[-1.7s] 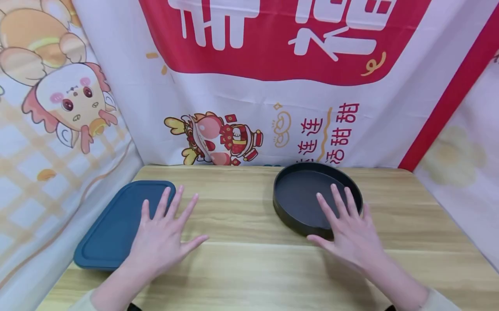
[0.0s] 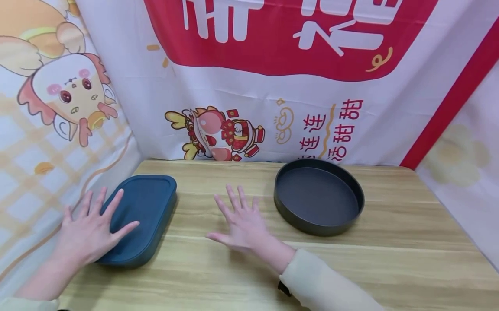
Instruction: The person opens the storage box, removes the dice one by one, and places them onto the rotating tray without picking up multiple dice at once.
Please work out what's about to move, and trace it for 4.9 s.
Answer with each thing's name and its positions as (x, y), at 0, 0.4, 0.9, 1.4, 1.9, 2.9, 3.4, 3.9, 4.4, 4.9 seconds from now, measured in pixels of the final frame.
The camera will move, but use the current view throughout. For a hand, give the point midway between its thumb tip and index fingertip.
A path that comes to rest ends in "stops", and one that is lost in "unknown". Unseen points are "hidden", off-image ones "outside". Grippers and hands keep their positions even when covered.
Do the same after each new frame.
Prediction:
blue rectangular storage box: (136, 228) (136, 228) (136, 228) (136, 228) (154, 226) (192, 220) (212, 215) (226, 213) (233, 212) (238, 212)
blue box lid: (135, 217) (135, 217) (135, 217) (135, 217) (152, 215) (191, 211) (212, 205) (226, 202) (233, 202) (239, 201)
left hand: (127, 206) (117, 209) (117, 211) (117, 212) (128, 215) (167, 211) (187, 207) (202, 203) (210, 203) (216, 201)
right hand: (207, 214) (187, 217) (169, 216) stops

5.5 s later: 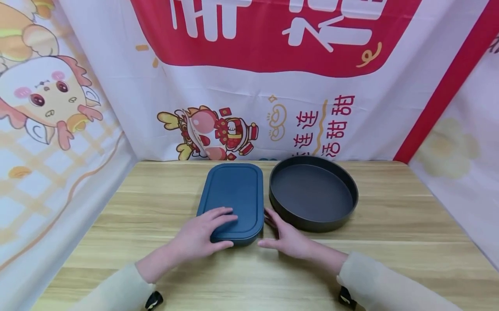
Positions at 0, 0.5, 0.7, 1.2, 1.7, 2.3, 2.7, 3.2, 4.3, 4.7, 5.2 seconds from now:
blue box lid: (232, 200) (233, 201) (233, 201) (232, 198) (230, 197) (228, 194) (223, 186) (199, 181) (164, 187) (159, 190) (158, 196)
left hand: (232, 230) (231, 238) (231, 238) (230, 234) (225, 231) (220, 225) (202, 211) (177, 198) (131, 197) (129, 204) (129, 218)
right hand: (257, 222) (252, 221) (252, 220) (252, 219) (254, 214) stops

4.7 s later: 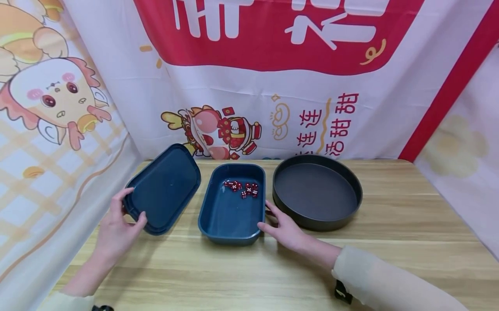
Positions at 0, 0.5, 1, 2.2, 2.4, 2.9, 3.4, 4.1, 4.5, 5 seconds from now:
blue box lid: (163, 188) (162, 194) (172, 203) (175, 209) stops
left hand: (134, 201) (134, 215) (144, 224) (147, 225) (152, 217) (186, 206) (217, 196) (237, 181) (239, 179) (241, 190)

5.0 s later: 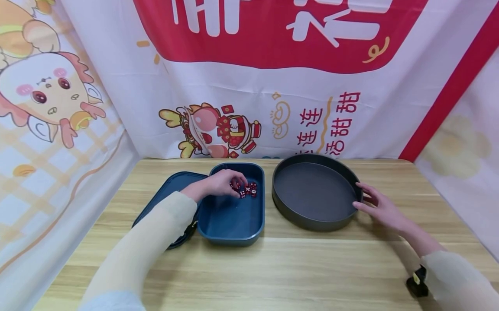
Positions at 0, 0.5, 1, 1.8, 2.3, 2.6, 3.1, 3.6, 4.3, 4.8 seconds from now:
red die with white pips: (242, 194) (242, 194) (239, 199) (249, 186) (281, 176) (298, 184) (301, 197) (300, 200) stops
left hand: (240, 190) (240, 193) (239, 199) (247, 187) (279, 177) (295, 185) (298, 196) (296, 198) (275, 180) (248, 181)

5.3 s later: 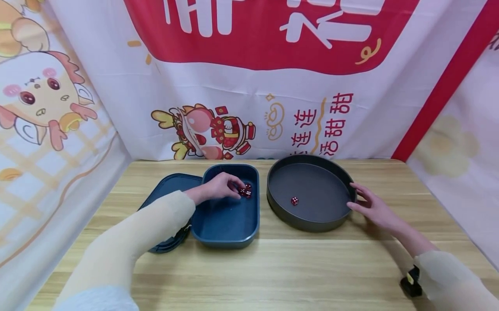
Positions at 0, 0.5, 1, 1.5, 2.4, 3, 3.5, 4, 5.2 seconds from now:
red die with white pips: (242, 192) (242, 195) (240, 192) (242, 171) (280, 175) (287, 190) (290, 196) stops
left hand: (239, 192) (240, 196) (238, 192) (240, 171) (278, 175) (285, 190) (287, 189) (277, 177) (245, 193)

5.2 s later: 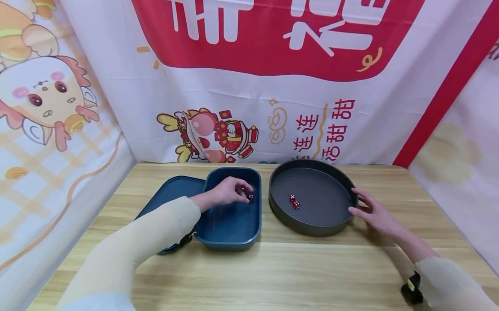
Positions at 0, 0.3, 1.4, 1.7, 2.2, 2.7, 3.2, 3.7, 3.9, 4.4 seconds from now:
red die with white pips: (251, 197) (250, 197) (250, 201) (249, 190) (265, 177) (297, 186) (308, 197) (307, 202) stops
left hand: (247, 195) (248, 197) (249, 201) (249, 191) (264, 178) (295, 187) (305, 197) (305, 202) (304, 200) (295, 185)

